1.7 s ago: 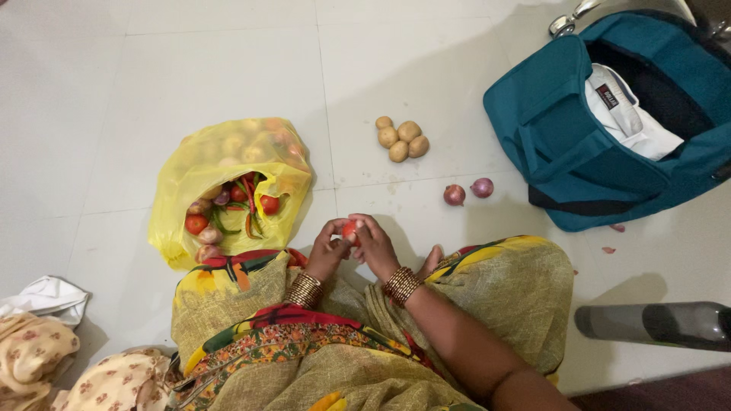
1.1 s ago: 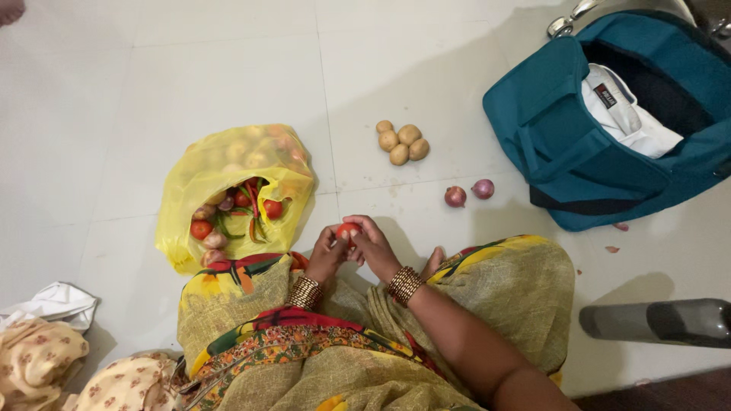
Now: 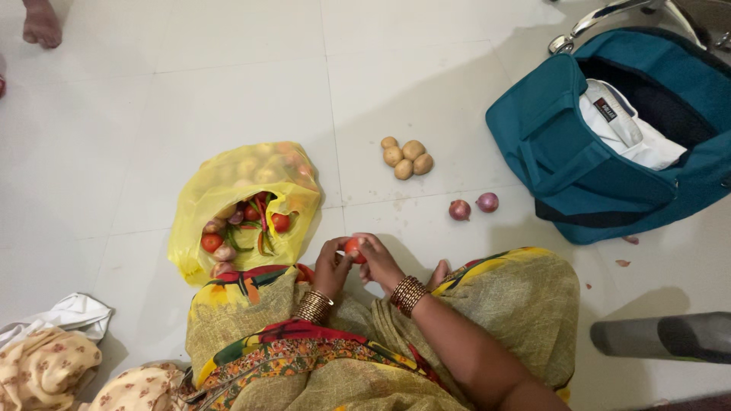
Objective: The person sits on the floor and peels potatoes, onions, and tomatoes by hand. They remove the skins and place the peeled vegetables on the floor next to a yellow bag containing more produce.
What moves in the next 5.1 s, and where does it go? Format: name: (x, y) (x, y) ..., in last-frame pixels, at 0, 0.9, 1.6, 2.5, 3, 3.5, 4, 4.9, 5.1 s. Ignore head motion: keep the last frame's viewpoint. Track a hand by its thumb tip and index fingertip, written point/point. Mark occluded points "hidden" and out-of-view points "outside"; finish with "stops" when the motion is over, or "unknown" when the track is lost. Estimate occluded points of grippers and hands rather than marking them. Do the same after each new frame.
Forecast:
red tomato: (355, 249) (352, 240) (355, 236) (375, 231) (430, 192) (448, 173) (343, 135) stops
left hand: (357, 254)/(352, 241) (349, 247)/(348, 237) (344, 244)/(350, 232) (361, 240)/(358, 228) (379, 251)/(378, 252) (398, 246)/(395, 248) (352, 221)/(339, 214) (263, 262)/(245, 256) (264, 261)/(247, 253)
right hand: (361, 242)/(356, 242) (356, 246)/(349, 232) (354, 247)/(349, 235) (372, 237)/(371, 237) (412, 214)/(421, 197) (441, 203)/(446, 181) (425, 231)/(425, 206) (372, 278)/(364, 256) (363, 281)/(358, 263)

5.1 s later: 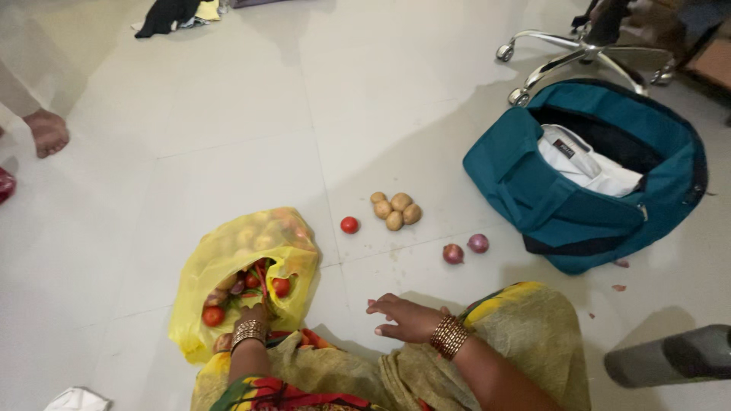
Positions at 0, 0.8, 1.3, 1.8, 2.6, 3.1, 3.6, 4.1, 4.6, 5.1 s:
pale pink onion: hidden (379, 300) (362, 294) (371, 295) (367, 299) (361, 299) (372, 302) (364, 301) stops
left hand: (272, 317)/(254, 310) (377, 312)/(370, 290) (350, 292)/(361, 285) (370, 308)/(364, 283) (372, 310)/(367, 287) (351, 290)/(364, 294) (373, 306)/(368, 286) (353, 291)/(363, 299) (367, 303)/(370, 286) (359, 299)/(357, 283)
right hand: (376, 333)/(369, 313) (372, 291)/(368, 293) (361, 298)/(353, 276) (375, 280)/(362, 282) (371, 284)/(363, 275) (361, 294)/(355, 273) (373, 282)/(363, 283) (363, 295)/(354, 279) (370, 289)/(362, 276) (366, 289)/(358, 273)

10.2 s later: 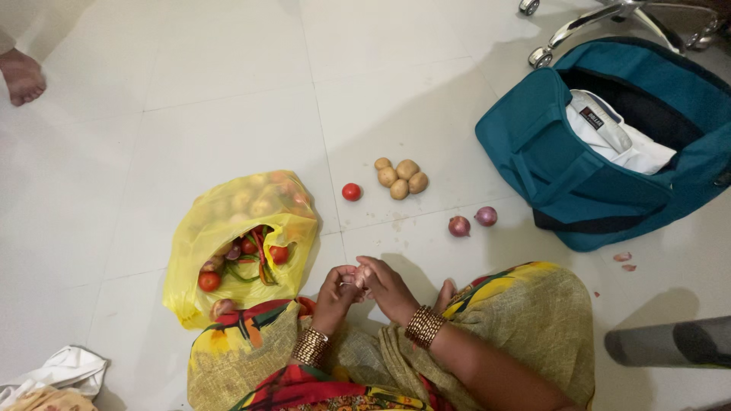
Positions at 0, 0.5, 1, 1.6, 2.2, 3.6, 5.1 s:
red tomato: (279, 253) (279, 253) (279, 253) (279, 253) (279, 253) (279, 253) (270, 239)
left hand: (358, 284)/(356, 272) (346, 276)/(354, 274) (363, 287)/(359, 267) (353, 283)/(352, 265) (346, 273)/(356, 274) (362, 287)/(352, 262) (276, 267)/(282, 249)
right hand: (366, 271)/(360, 260) (363, 286)/(348, 259) (368, 270)/(360, 271) (361, 275)/(360, 255) (359, 284)/(352, 262) (370, 266)/(368, 268) (473, 222)/(489, 208)

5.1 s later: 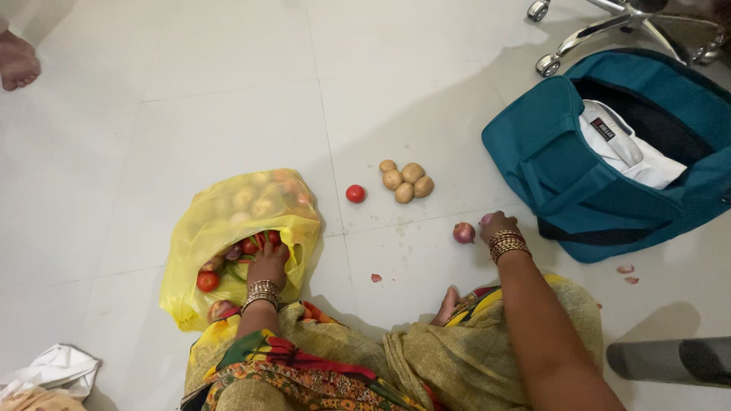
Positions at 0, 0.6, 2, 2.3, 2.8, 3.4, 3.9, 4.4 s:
red tomato: (273, 239) (266, 251) (372, 287) (361, 285) (372, 284) (369, 285) (360, 284) (372, 287)
left hand: (278, 266)/(285, 248) (278, 258)/(259, 241) (365, 284)/(368, 267) (348, 273)/(365, 282) (370, 290)/(365, 275) (373, 290)/(366, 275) (348, 274)/(364, 278) (376, 295)/(369, 272)
right hand: (479, 228)/(496, 215) (435, 227)/(437, 214) (374, 275)/(369, 268) (364, 289)/(359, 270) (376, 271)/(369, 269) (375, 272)/(364, 272) (363, 289)/(357, 269) (377, 266)/(365, 276)

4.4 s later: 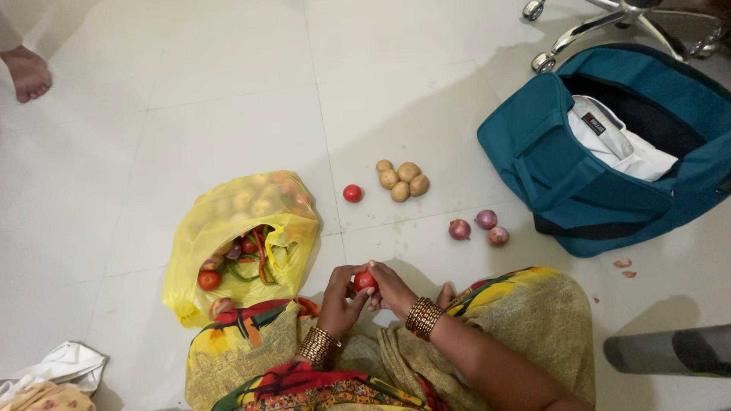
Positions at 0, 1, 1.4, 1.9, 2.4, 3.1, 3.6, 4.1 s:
left hand: (370, 291)/(363, 268) (363, 281)/(359, 267) (349, 272)/(360, 274) (357, 279)/(358, 265) (365, 287)/(356, 270) (355, 274)/(359, 268) (360, 281)/(361, 261) (355, 278)/(358, 266)
right hand: (371, 262)/(360, 273) (369, 267)/(363, 265) (359, 277)/(353, 265) (365, 268)/(360, 265) (369, 266)/(359, 267) (360, 270)/(355, 256) (368, 264)/(361, 265) (362, 273)/(357, 261)

